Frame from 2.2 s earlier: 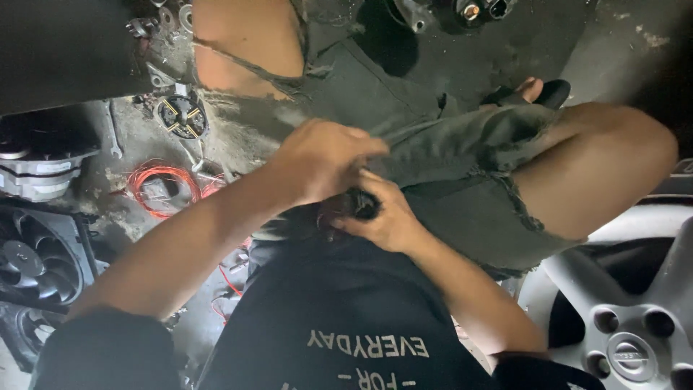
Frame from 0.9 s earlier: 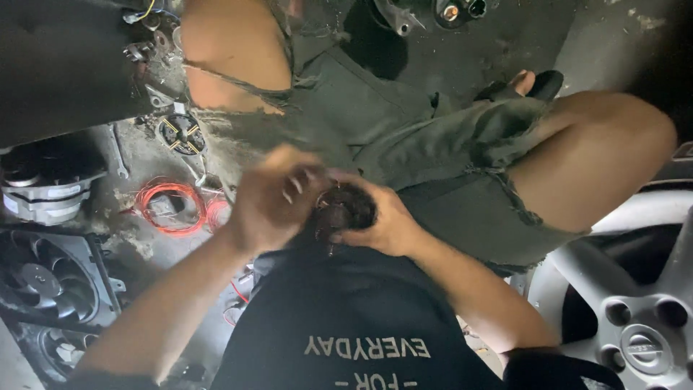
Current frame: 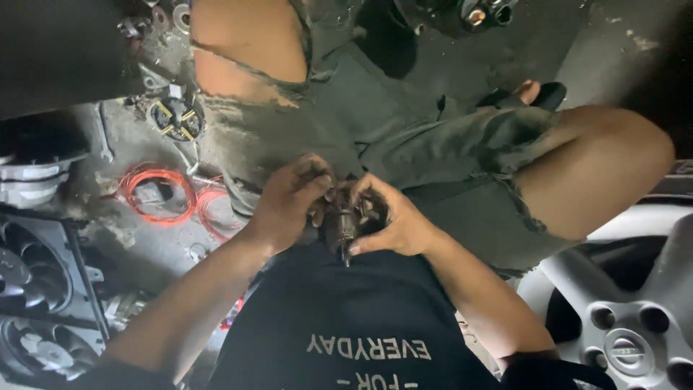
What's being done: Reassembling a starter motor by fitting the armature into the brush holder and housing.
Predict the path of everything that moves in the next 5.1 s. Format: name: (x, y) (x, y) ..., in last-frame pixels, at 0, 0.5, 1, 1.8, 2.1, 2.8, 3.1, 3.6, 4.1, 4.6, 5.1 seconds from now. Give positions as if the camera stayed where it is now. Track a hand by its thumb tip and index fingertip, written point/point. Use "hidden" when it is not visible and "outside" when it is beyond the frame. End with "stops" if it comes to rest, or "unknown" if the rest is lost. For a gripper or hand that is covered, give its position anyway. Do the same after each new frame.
starter motor armature: (345, 223) (340, 233) (390, 164) (382, 165) (380, 167) (416, 167) (422, 170) (422, 161) (432, 174) (433, 159) (430, 166)
brush holder with metal end cap: (346, 198) (342, 209) (364, 170) (357, 170) (358, 166) (389, 162) (394, 164) (402, 150) (405, 161) (412, 146) (407, 154)
left hand: (325, 175)/(334, 186) (248, 182)/(252, 172) (156, 137)/(162, 95) (347, 181)/(342, 154) (337, 177)/(343, 173) (360, 164)/(350, 150) (361, 174)/(366, 170) (374, 194)/(375, 192) (376, 158)/(375, 164) (376, 192)/(380, 185) (383, 190)/(381, 165)
right hand: (335, 254)/(344, 206) (344, 253)/(357, 197) (416, 157)/(367, 153) (417, 165)/(375, 159) (407, 170)/(383, 141) (460, 170)/(411, 137) (464, 180)/(418, 142) (480, 183)/(448, 145) (459, 187)/(435, 151) (451, 172)/(442, 153) (458, 173)/(446, 147)

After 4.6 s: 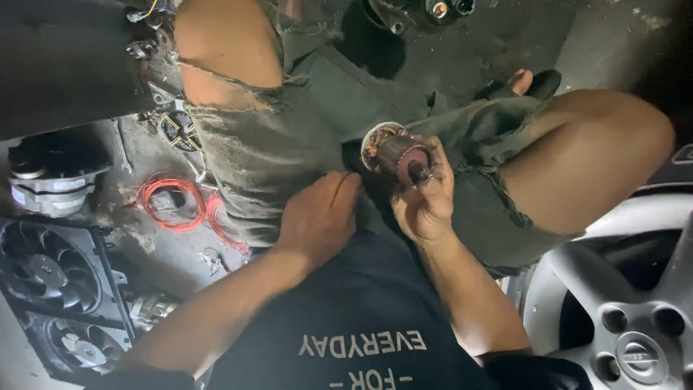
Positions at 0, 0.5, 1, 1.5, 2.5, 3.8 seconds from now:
starter motor armature: (401, 156) (398, 163) (369, 190) (310, 256) (324, 225) (364, 185)
brush holder with metal end cap: (379, 144) (373, 152) (343, 178) (293, 235) (301, 222) (348, 166)
left hand: (353, 192)/(357, 186) (355, 190)/(351, 165) (318, 164)/(328, 157) (277, 243)/(286, 252) (102, 209)/(113, 203) (325, 177)/(319, 98)
right hand: (419, 168)/(411, 150) (424, 169)/(413, 143) (390, 211)/(371, 168) (323, 273)/(297, 243) (317, 251)/(306, 193) (342, 203)/(359, 139)

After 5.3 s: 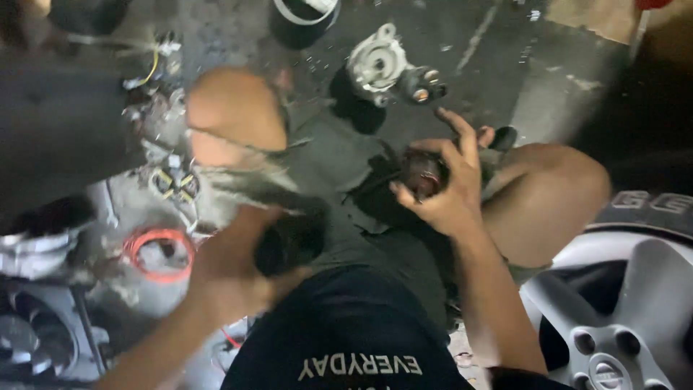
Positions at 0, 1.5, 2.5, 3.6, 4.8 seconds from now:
starter motor armature: (422, 175) (328, 229) (332, 239) stops
brush holder with metal end cap: hidden (305, 224) (293, 243) (289, 242) (299, 235)
black cylindrical motor housing: (290, 243) (293, 286) stops
left hand: (302, 268)/(283, 215) (318, 270)/(328, 213) (326, 272)/(305, 195) (294, 251)/(310, 210) (291, 245)/(308, 203)
right hand: (390, 185)/(411, 150) (332, 195)/(301, 221) (311, 248)/(321, 233) (301, 248)/(318, 234) (306, 252)/(320, 242)

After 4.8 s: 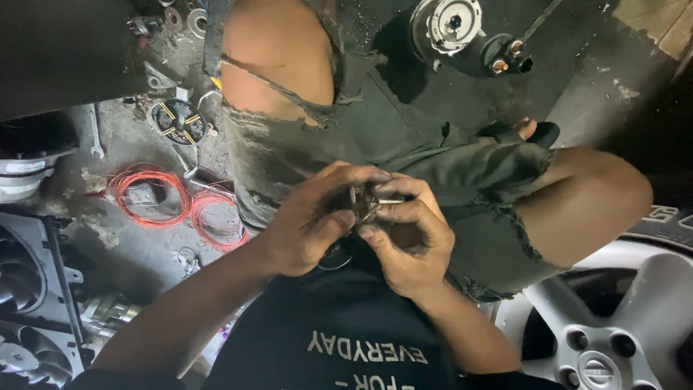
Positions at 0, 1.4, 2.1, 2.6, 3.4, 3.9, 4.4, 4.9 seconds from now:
starter motor armature: (392, 210) (380, 225) (285, 240) (248, 258) (268, 227) (290, 222) hidden hidden
brush holder with metal end cap: (358, 203) (338, 211) (233, 240) (193, 259) (238, 241) (262, 231) (299, 222) (285, 230)
black cylindrical motor housing: (336, 255) (336, 255) (337, 239) (319, 237) (309, 217) (322, 214) (333, 216) (323, 222)
left hand: (357, 213)/(379, 168) (348, 219)/(377, 184) (300, 281)/(273, 216) (250, 273)/(232, 237) (270, 241)/(243, 221) (293, 229)/(268, 206) (331, 246)/(301, 191) (304, 255)/(292, 195)
right hand: (359, 222)/(374, 213) (355, 223)/(362, 214) (318, 275)/(337, 204) (322, 272)/(307, 214) (309, 224)/(312, 199) (322, 220)/(328, 203) (337, 216)/(337, 200) (330, 222)/(332, 212)

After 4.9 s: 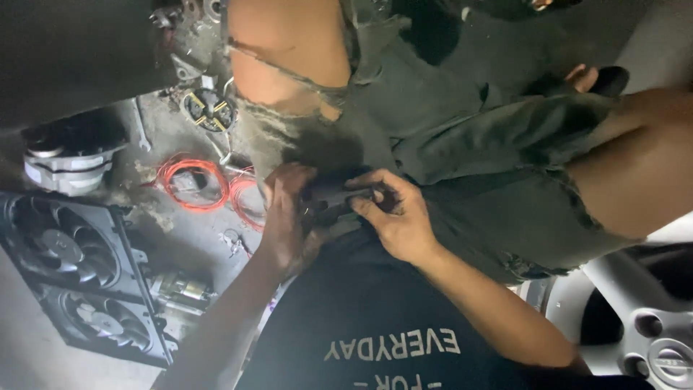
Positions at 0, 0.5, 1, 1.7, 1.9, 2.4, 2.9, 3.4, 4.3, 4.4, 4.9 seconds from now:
brush holder with metal end cap: (306, 211) (287, 224) (291, 227) (293, 228) (295, 229) (293, 231) (287, 223) (331, 219) (411, 212) (411, 208) (480, 270)
black cylindrical motor housing: (344, 202) (330, 212) (332, 213) (332, 214) (334, 213) (336, 211) (332, 212) (384, 194) (420, 193) (421, 187) (519, 229)
left hand: (327, 236)/(311, 175) (309, 236)/(299, 192) (311, 221)/(307, 192) (300, 223)/(305, 214) (301, 221)/(305, 208) (300, 226)/(303, 224) (301, 229)/(290, 191) (363, 194)/(379, 158) (414, 218)/(406, 171) (416, 220)/(411, 171) (467, 274)/(500, 165)
right hand: (352, 200)/(354, 191) (340, 209)/(347, 197) (343, 201)/(350, 200) (342, 204)/(345, 196) (340, 205)/(346, 201) (339, 211)/(345, 208) (343, 210)/(350, 206) (388, 182)/(391, 180) (416, 214)/(416, 171) (414, 215)/(414, 160) (456, 271)/(576, 193)

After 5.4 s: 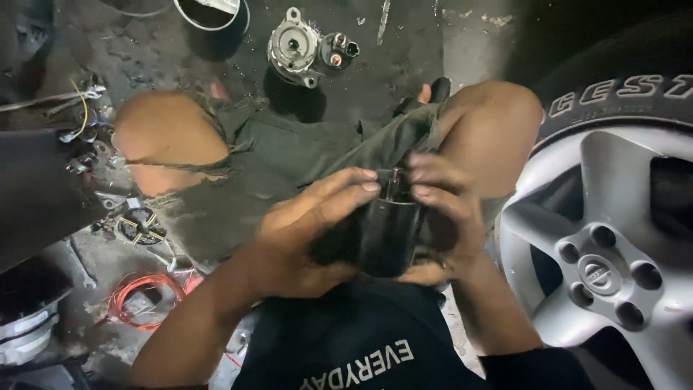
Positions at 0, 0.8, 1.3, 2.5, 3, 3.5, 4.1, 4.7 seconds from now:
brush holder with metal end cap: (327, 213) (277, 156) (258, 52) (229, 13) (273, 58) (279, 55) (288, 52) (287, 62)
black cylindrical motor housing: (388, 234) (299, 136) (284, 32) (278, 32) (292, 36) (295, 33) (301, 29) (301, 42)
left hand: (365, 258)/(371, 189) (303, 178)/(285, 113) (290, 82)/(261, 7) (286, 72)/outside (261, 76)/(297, 29) (267, 87)/(303, 28) (283, 79)/(309, 24) (271, 96)/(309, 39)
right hand: (394, 277)/(420, 197) (321, 198)/(331, 115) (324, 86)/(326, 19) (322, 34)/(319, 10) (341, 10)/outside (337, 5)/(326, 2) (343, 4)/(330, 8) (348, 16)/(333, 19)

